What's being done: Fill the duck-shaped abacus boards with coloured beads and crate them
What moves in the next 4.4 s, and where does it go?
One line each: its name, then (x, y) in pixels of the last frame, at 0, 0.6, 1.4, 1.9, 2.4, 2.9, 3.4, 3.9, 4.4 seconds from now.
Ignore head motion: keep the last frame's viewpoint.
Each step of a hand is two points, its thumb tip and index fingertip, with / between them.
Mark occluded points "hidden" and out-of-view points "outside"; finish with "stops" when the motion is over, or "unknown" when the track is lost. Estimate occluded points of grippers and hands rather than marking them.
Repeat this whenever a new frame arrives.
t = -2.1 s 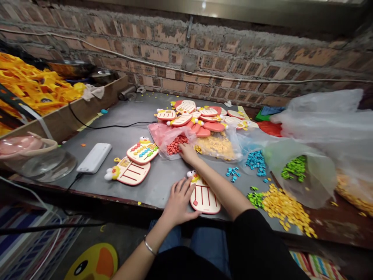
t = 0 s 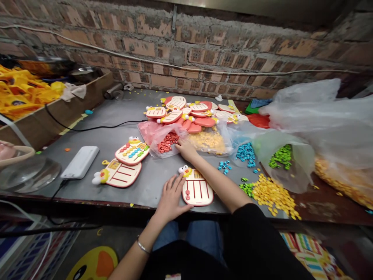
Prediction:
left hand: (190, 204)/(187, 178) (191, 205)/(192, 174) (190, 207)/(189, 173) stops
right hand: (177, 147)/(174, 149) (206, 173)/(204, 175) (187, 188)/(186, 183) (171, 150)/(168, 150) (204, 166)/(202, 166) (206, 178)/(206, 181) (191, 184)/(186, 176) (208, 153)/(204, 149) (211, 163)/(211, 163)

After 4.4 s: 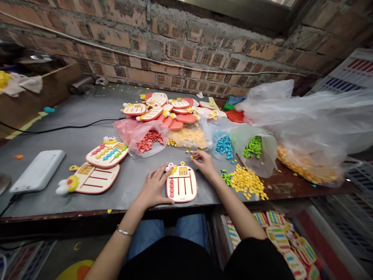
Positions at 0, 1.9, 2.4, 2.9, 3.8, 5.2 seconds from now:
yellow bead: (192, 158) (178, 192) stops
right hand: (192, 159)/(193, 158) (191, 144)/(192, 142) unknown

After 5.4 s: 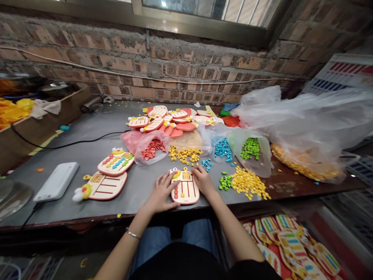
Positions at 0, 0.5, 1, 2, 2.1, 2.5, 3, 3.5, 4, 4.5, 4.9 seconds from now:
right hand: (194, 173)/(189, 174) (193, 175)/(191, 178) (191, 175)/(190, 177) (179, 185)/(178, 188) (180, 185)/(178, 187) (191, 166)/(189, 166) (191, 174)/(189, 176) (185, 184)/(182, 174) (196, 166)/(193, 167) (193, 174)/(190, 175) (192, 180)/(191, 182)

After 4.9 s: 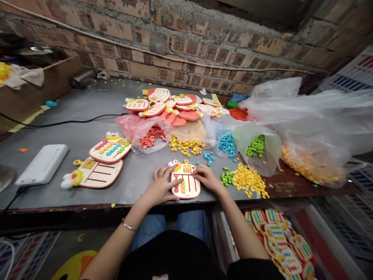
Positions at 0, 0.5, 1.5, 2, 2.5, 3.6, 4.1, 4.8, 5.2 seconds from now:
right hand: (192, 174)/(191, 176) (194, 166)/(191, 163) (190, 176)/(187, 180) (201, 168)/(198, 167) (194, 172)/(191, 174) (188, 174)/(188, 175) (194, 180)/(191, 177) (193, 167)/(188, 165) (191, 171)/(188, 173)

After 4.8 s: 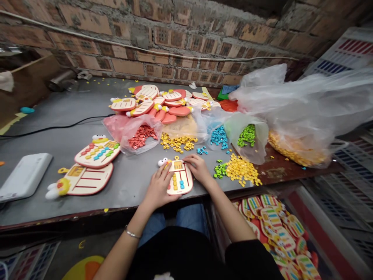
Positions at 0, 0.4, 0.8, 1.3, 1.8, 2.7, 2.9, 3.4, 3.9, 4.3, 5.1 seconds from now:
green bead: hidden hidden hidden hidden hidden hidden hidden hidden (190, 173) (192, 183) (192, 183)
right hand: (186, 163)/(181, 162) (184, 167)/(181, 169) (181, 178)/(178, 179) (188, 158)/(185, 156) (184, 169)/(183, 173) (215, 145)/(211, 142) (218, 154)/(216, 154) (191, 160)/(188, 160) (193, 172)/(189, 169) (202, 160)/(199, 160) (216, 176)/(211, 175)

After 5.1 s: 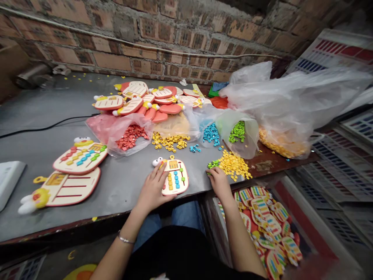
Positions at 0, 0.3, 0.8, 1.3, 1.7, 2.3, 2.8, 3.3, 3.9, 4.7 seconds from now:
right hand: (210, 174)/(205, 173) (189, 164)/(185, 163) (190, 173)/(187, 172) (198, 167)/(194, 167) (179, 163)/(178, 165) (222, 160)/(220, 160) (207, 172)/(202, 173) stops

